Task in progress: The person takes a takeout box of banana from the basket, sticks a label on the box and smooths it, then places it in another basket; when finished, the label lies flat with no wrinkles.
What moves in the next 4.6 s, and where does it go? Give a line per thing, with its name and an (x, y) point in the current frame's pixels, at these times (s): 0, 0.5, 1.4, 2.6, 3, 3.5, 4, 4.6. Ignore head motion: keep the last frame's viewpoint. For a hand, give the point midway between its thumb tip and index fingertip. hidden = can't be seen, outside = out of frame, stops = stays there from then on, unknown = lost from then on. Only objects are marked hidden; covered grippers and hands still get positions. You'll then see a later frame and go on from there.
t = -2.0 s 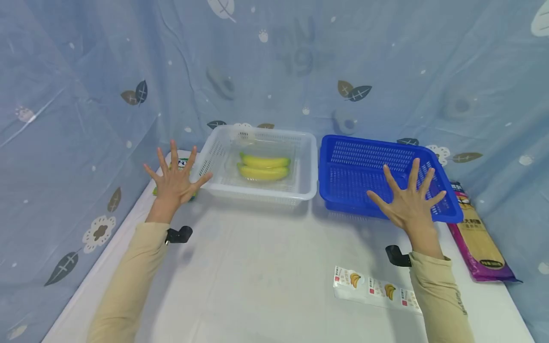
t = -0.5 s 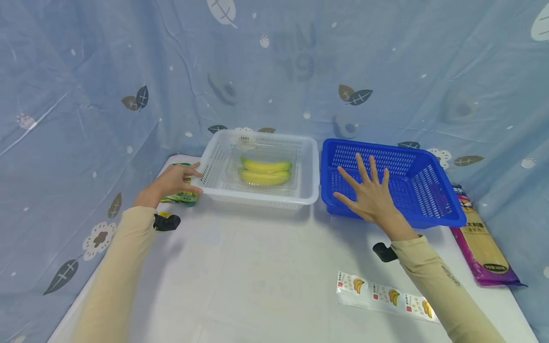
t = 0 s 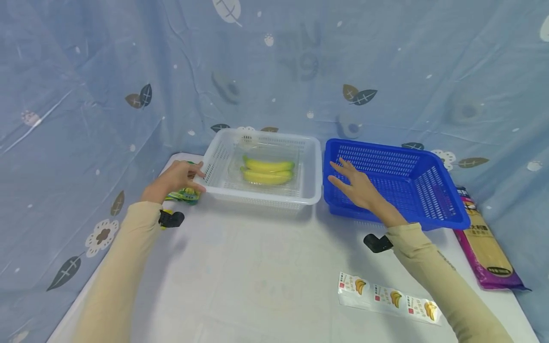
right hand: (333, 170) (325, 165) (299, 167) (290, 165) (281, 167) (282, 173) (286, 176) (289, 180)

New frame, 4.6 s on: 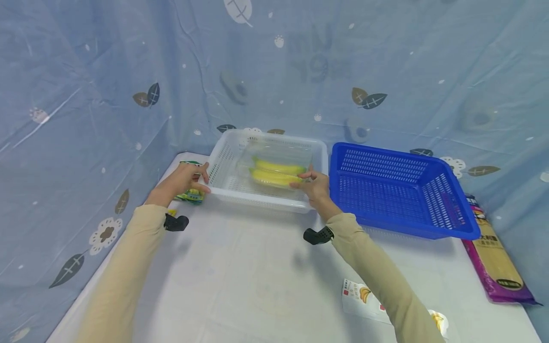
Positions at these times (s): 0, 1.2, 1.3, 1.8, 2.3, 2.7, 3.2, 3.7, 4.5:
clear plastic takeout box of bananas: (278, 171) (279, 167) (279, 167) (279, 165) (280, 174) (278, 185) (274, 207) (269, 231) (267, 246)
right hand: (296, 182) (300, 178) (301, 176) (305, 174) (308, 187) (309, 203) (308, 229) (306, 256) (297, 274)

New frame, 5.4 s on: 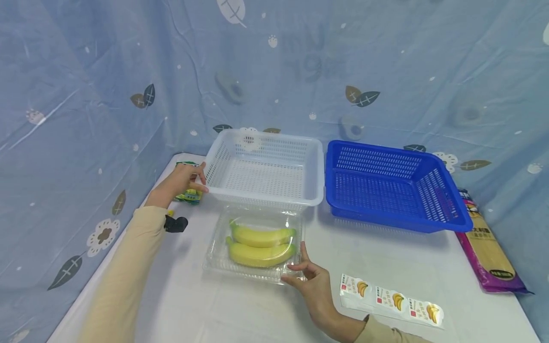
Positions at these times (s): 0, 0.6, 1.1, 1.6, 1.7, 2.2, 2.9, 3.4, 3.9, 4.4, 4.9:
left hand: (205, 190) (205, 189) (205, 189) (209, 188) (208, 187) (229, 202) (295, 239) (340, 268) (358, 289) stops
right hand: (286, 274) (285, 273) (288, 267) (317, 247) (321, 247) (337, 252) (359, 262) (371, 274) (376, 281) (374, 284) (369, 288)

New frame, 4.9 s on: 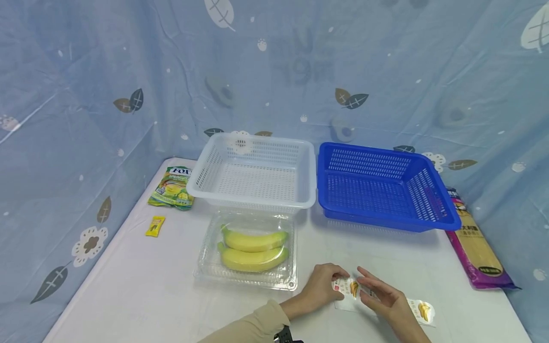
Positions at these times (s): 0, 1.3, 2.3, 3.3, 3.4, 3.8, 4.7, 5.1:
white sticker label with a banana picture: (347, 287) (347, 292) (362, 278) (332, 257) (328, 255) (317, 247) (280, 234) (265, 235)
left hand: (349, 290) (348, 295) (336, 286) (219, 271) stops
right hand: (363, 289) (361, 302) (372, 282) (343, 260) (340, 258) (327, 251) (292, 237) (278, 237)

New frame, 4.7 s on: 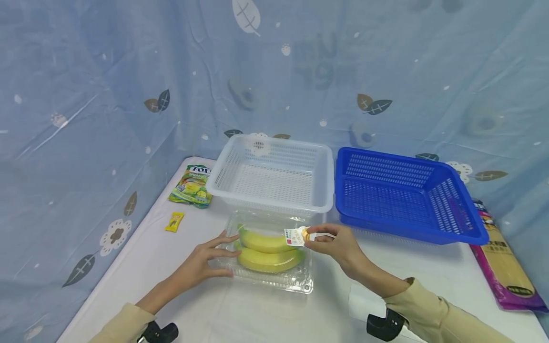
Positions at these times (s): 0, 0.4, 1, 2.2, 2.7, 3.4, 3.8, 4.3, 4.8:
white sticker label with a banana picture: (298, 236) (283, 237) (273, 241) (270, 243) (270, 245) (270, 243) (269, 247) (269, 242) (269, 242)
right hand: (308, 240) (294, 240) (277, 237) (268, 237) (264, 239) (268, 228) (266, 244) (286, 243) (420, 223)

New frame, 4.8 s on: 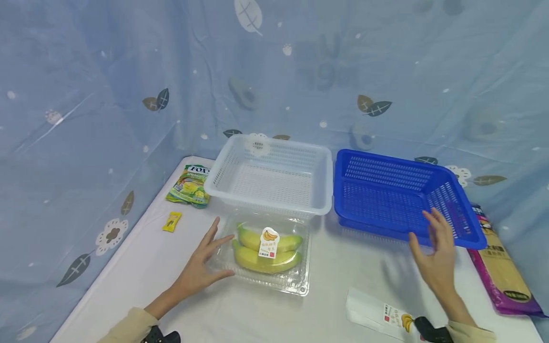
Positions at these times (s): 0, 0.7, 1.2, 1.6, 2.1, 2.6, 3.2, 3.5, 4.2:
clear plastic takeout box of bananas: (268, 251) (269, 251) (278, 261) (293, 257) (303, 231) (318, 210) (343, 191) (360, 188) (401, 186)
white sticker label with a banana picture: (269, 243) (272, 242) (282, 252) (296, 243) (307, 217) (324, 199) (350, 181) (366, 176) (411, 172)
left hand: (235, 258) (233, 269) (238, 279) (247, 273) (258, 246) (279, 222) (305, 203) (323, 198) (372, 191)
right hand: (420, 226) (465, 241) (470, 239) (467, 243) (467, 245) (467, 244) (467, 241) (466, 242) (470, 239)

